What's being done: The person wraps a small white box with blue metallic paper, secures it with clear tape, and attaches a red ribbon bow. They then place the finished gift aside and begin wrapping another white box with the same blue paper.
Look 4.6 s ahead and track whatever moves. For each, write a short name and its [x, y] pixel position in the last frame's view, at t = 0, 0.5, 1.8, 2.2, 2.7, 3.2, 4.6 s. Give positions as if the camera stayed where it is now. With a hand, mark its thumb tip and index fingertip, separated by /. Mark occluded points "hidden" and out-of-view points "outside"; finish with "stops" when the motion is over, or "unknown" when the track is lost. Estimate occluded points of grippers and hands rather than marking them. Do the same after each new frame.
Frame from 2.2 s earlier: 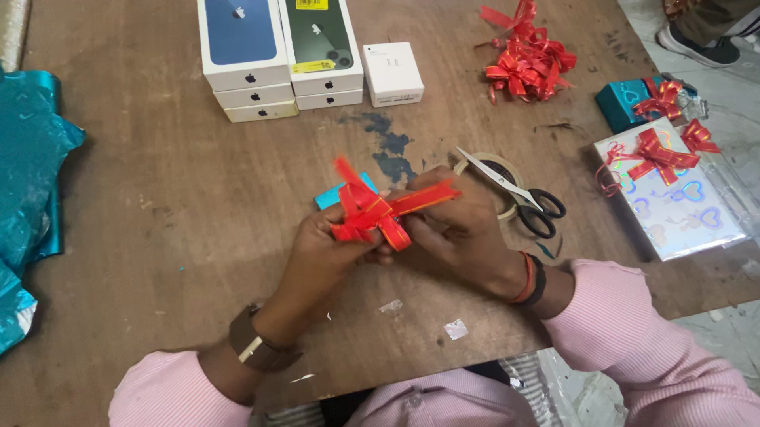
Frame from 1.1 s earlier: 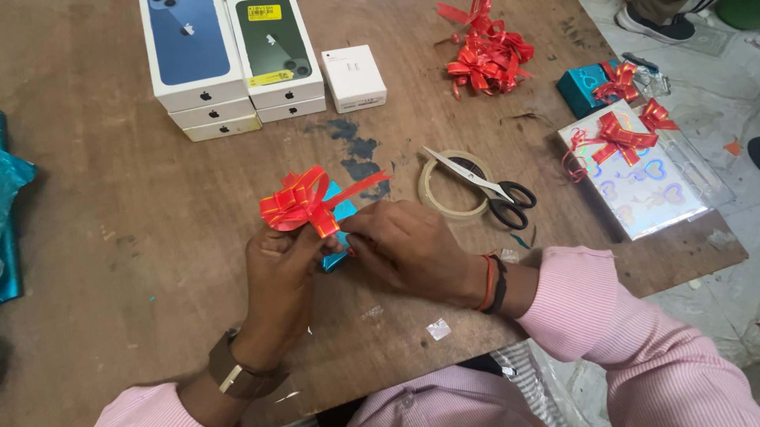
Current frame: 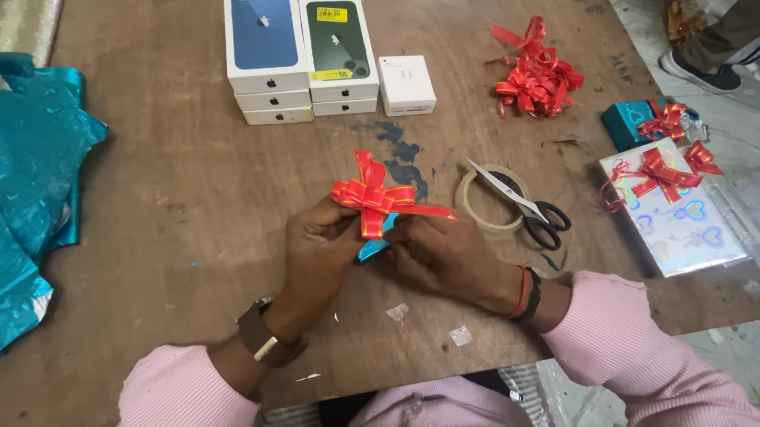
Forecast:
red ribbon bow with gold edges: [373, 198] [374, 197] [391, 212] [387, 212] [403, 209] [409, 209] [429, 180]
left hand: [374, 216]/[384, 203] [373, 223]/[381, 209] [385, 229]/[402, 221] [386, 232]/[397, 231] [400, 239]/[404, 238] [400, 233]/[402, 235] [398, 238]/[394, 235]
right hand: [396, 250]/[393, 239] [390, 261]/[389, 246] [414, 239]/[405, 207] [405, 234]/[394, 214] [417, 218]/[411, 217] [420, 204]/[416, 222] [438, 179]/[421, 184]

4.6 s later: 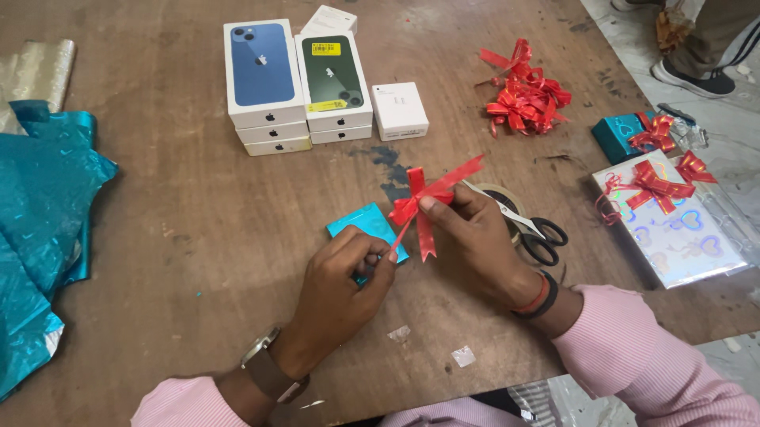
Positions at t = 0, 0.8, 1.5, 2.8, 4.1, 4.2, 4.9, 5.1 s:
red ribbon bow with gold edges: [418, 202] [443, 176] [468, 154] [493, 140] [426, 188] [434, 181] [403, 231] [391, 239]
left hand: [392, 258]/[387, 256] [395, 277]/[392, 268] [384, 266]/[381, 258] [418, 309]/[397, 301] [391, 264]/[395, 257] [390, 264]/[396, 258] [366, 241]/[354, 228] [376, 250]/[370, 237]
right hand: [427, 200]/[411, 206] [451, 176]/[440, 174] [476, 157]/[464, 156] [496, 137]/[492, 136] [439, 189]/[430, 187] [444, 182]/[437, 181] [404, 226]/[406, 241] [396, 236]/[385, 243]

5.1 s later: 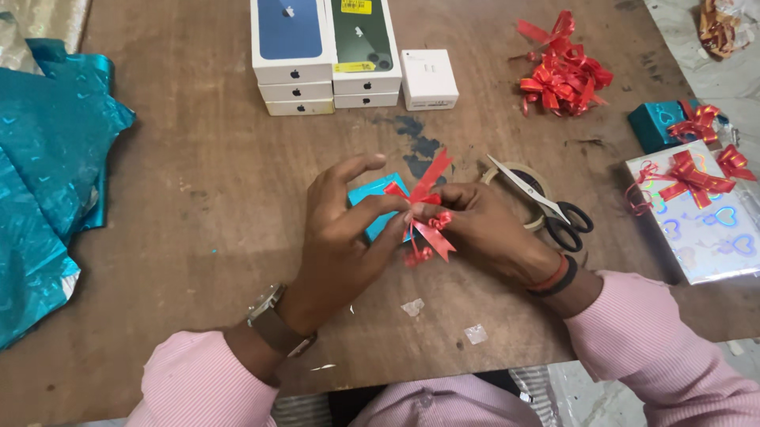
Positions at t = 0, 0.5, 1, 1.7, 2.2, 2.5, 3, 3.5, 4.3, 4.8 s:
black-handled scissors: [549, 205] [549, 205] [549, 205] [549, 205] [549, 205] [549, 205] [549, 205] [505, 188] [468, 207] [476, 225]
roll of clear tape: [513, 197] [513, 197] [513, 197] [513, 197] [513, 197] [513, 197] [513, 197] [472, 188] [432, 196] [452, 230]
left hand: [403, 220]/[399, 205] [388, 215]/[388, 200] [396, 225]/[403, 194] [390, 199]/[391, 164] [388, 197]/[390, 169] [409, 209]/[404, 189] [411, 216]/[409, 174] [409, 220]/[417, 184] [415, 238]/[415, 206] [414, 216]/[414, 201]
right hand: [421, 207]/[408, 214] [404, 216]/[404, 202] [408, 212]/[411, 194] [428, 201]/[413, 193] [427, 226]/[410, 236] [426, 224]/[414, 239] [508, 218]/[511, 194] [491, 235]/[491, 219] [458, 258]/[459, 237] [468, 292]/[474, 268]

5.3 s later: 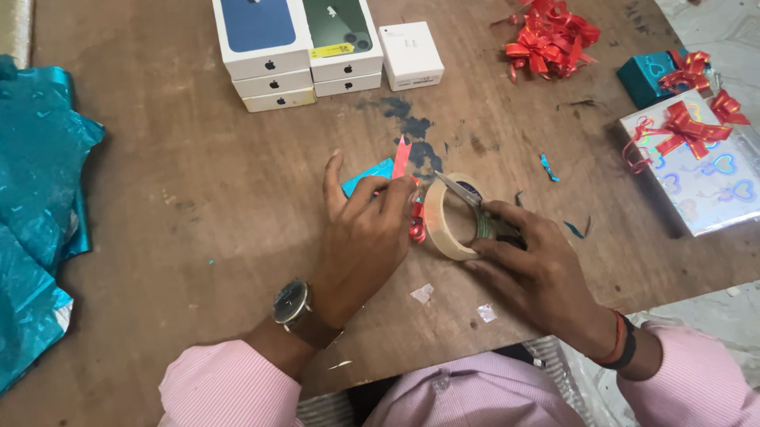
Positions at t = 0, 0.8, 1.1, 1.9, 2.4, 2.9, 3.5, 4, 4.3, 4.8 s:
red ribbon bow with gold edges: [413, 202] [409, 202] [408, 200] [409, 200] [409, 201] [409, 202] [397, 185] [403, 197] [401, 196] [394, 199]
black-handled scissors: [480, 205] [485, 217] [530, 212] [481, 267] [473, 259] [463, 257] [487, 176] [527, 120] [537, 138] [521, 185]
roll of clear tape: [458, 216] [450, 214] [445, 213] [444, 212] [442, 211] [439, 212] [435, 213] [490, 164] stops
small piece of clear tape: hidden hidden hidden hidden hidden hidden [409, 187] [414, 191] [415, 194] [421, 217]
left hand: [413, 199]/[410, 183] [410, 193]/[406, 179] [409, 191]/[406, 178] [418, 187]/[405, 175] [419, 189]/[403, 175] [420, 186]/[403, 178] [412, 186]/[396, 182] [412, 191]/[393, 178] [417, 194]/[392, 181] [425, 214]/[393, 183]
right hand: [476, 271]/[476, 248] [513, 257]/[503, 208] [540, 244]/[523, 197] [564, 255]/[479, 296] [537, 250]/[461, 280] [521, 254]/[451, 275] [464, 202]/[474, 179] [519, 147]/[518, 134] [525, 167]/[543, 107] [533, 209]/[515, 161]

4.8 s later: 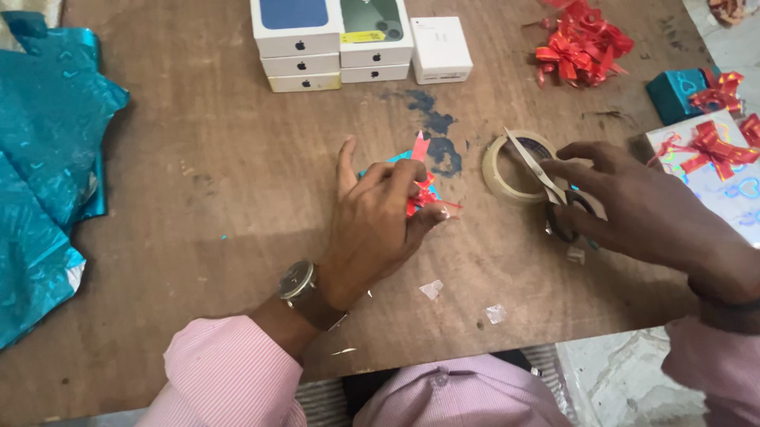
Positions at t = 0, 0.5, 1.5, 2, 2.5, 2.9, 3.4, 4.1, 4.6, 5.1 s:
red ribbon bow with gold edges: [423, 192] [425, 193] [427, 195] [430, 193] [426, 188] [428, 189] [430, 187] [429, 188] [428, 185] [413, 178]
small piece of clear tape: [448, 212] [462, 230] [494, 202] [458, 175] [455, 189] [460, 194] [458, 200] [457, 195] [455, 188] [453, 190]
left hand: [453, 210]/[422, 176] [460, 233]/[422, 179] [426, 185]/[413, 174] [424, 183]/[421, 160] [433, 188]/[423, 163] [444, 196]/[429, 161] [453, 200]/[432, 153] [449, 198]/[429, 164] [436, 187]/[428, 170] [437, 201]/[438, 186]
right hand: [560, 216]/[545, 166] [472, 218]/[467, 242] [512, 198]/[503, 204] [483, 177]/[463, 180] [475, 178]/[463, 198] [472, 180]/[462, 204] [465, 184]/[456, 206] [470, 184]/[460, 196] [477, 171]/[458, 195] [461, 189]/[449, 207]

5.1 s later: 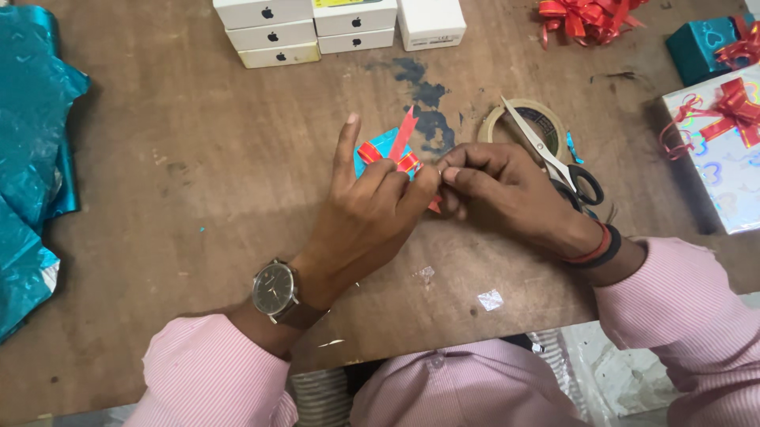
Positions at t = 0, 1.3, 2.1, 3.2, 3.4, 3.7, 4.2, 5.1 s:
red ribbon bow with gold edges: [395, 163] [394, 160] [394, 161] [407, 173] [402, 176] [395, 183] [387, 178] [386, 182]
small piece of clear tape: [441, 173] [436, 182] [435, 185] [464, 135] [424, 163] [409, 171] [397, 162] [393, 168]
left hand: [422, 187]/[423, 170] [426, 187]/[415, 175] [428, 190]/[422, 166] [409, 188]/[406, 172] [406, 175]/[400, 147] [402, 180]/[391, 140] [393, 187]/[377, 139] [394, 187]/[374, 141]
right hand: [450, 171]/[438, 191] [449, 172]/[440, 183] [460, 194]/[442, 173] [480, 141]/[482, 133] [444, 173]/[434, 161] [423, 174]/[417, 166] [410, 168]/[403, 165] [406, 174]/[396, 157]

